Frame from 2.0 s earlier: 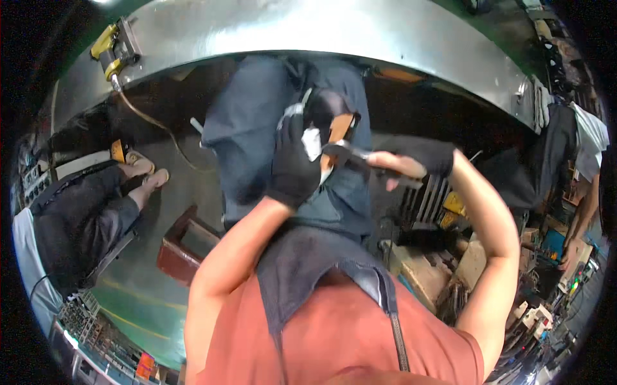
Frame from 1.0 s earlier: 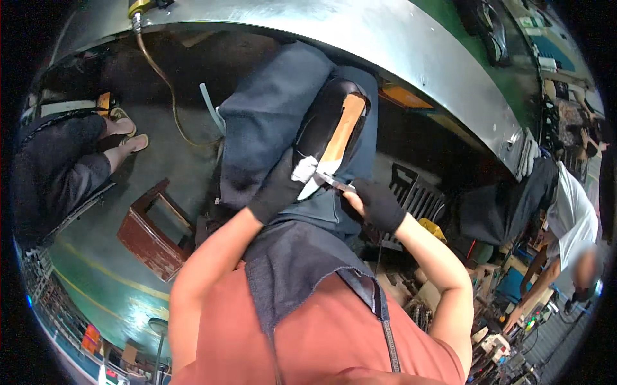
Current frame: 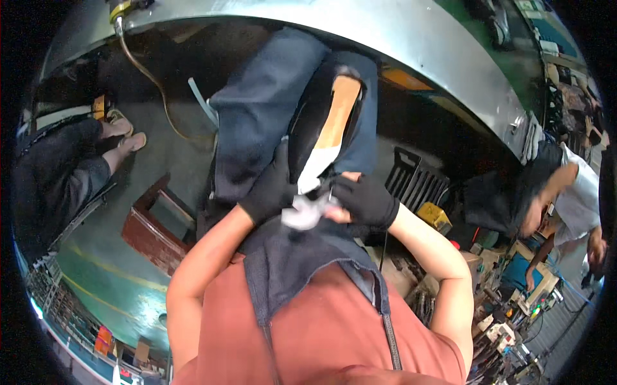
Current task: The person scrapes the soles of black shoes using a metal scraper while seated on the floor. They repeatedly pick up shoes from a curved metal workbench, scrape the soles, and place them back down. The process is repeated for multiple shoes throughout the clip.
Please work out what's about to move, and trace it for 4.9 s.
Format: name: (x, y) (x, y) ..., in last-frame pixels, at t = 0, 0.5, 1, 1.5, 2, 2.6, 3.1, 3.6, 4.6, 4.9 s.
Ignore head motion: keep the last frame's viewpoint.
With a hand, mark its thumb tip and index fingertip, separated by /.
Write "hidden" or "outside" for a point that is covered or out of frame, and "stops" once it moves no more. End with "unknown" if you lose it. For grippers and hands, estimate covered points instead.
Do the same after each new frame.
metal scraper tool (pincer-like): (316, 205) (335, 148) (340, 165) (350, 165) (336, 161) (342, 139) (333, 152) (335, 148) (343, 121) (343, 124)
black shoe with tan and white sole: (326, 130) (325, 121) (321, 134) (344, 130) (316, 106) (334, 119) (339, 119) (337, 120) hidden hidden
left hand: (315, 185)/(288, 142) (310, 179)/(291, 138) (281, 184)/(271, 132) (319, 170)/(303, 128) (302, 132)/(296, 107) (311, 109)/(328, 112) (317, 147)/(315, 102) (315, 156)/(321, 120) outside outside
right hand: (330, 218)/(339, 199) (345, 175)/(348, 181) (346, 184)/(345, 190) (363, 184)/(360, 183) (351, 177)/(369, 176) (357, 161)/(363, 162) (357, 176)/(366, 165) (365, 174)/(363, 166) (352, 118)/(336, 139) (348, 117)/(330, 143)

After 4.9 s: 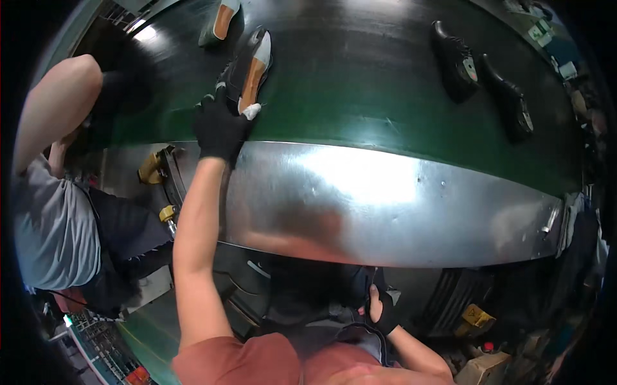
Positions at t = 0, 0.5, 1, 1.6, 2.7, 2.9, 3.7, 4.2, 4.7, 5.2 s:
metal scraper tool (pincer-like): (372, 287) (378, 308) (350, 336) (347, 319) (337, 373) (341, 373) (345, 364) (369, 310) (374, 322) (354, 327)
black shoe with tan and white sole: (250, 72) (266, 253) (335, 325) (338, 327) (325, 359) (323, 364) (335, 331) (345, 304) (358, 308) (345, 305)
left hand: (249, 107)/(223, 84) (228, 273)/(198, 237) (347, 295)/(356, 291) (340, 300)/(354, 281) (308, 336)/(329, 321) (325, 351)/(334, 328) (310, 307)/(330, 300) (331, 312)/(328, 292) (353, 312)/(344, 290) (334, 333)/(321, 312)
right hand: (375, 285)/(362, 301) (383, 310)/(362, 320) (355, 351)/(339, 343) (348, 332)/(337, 334) (329, 368)/(324, 355) (331, 369)/(327, 355) (337, 374)/(336, 362) (375, 318)/(364, 320) (383, 329)/(391, 331) (362, 340)/(368, 337)

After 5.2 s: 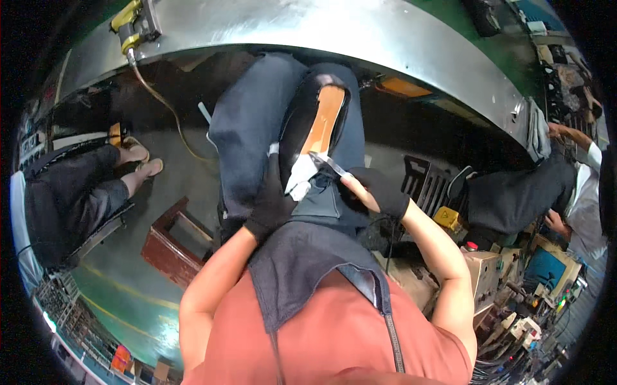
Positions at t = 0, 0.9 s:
left hand: (306, 176)/(287, 145) (314, 180)/(300, 150)

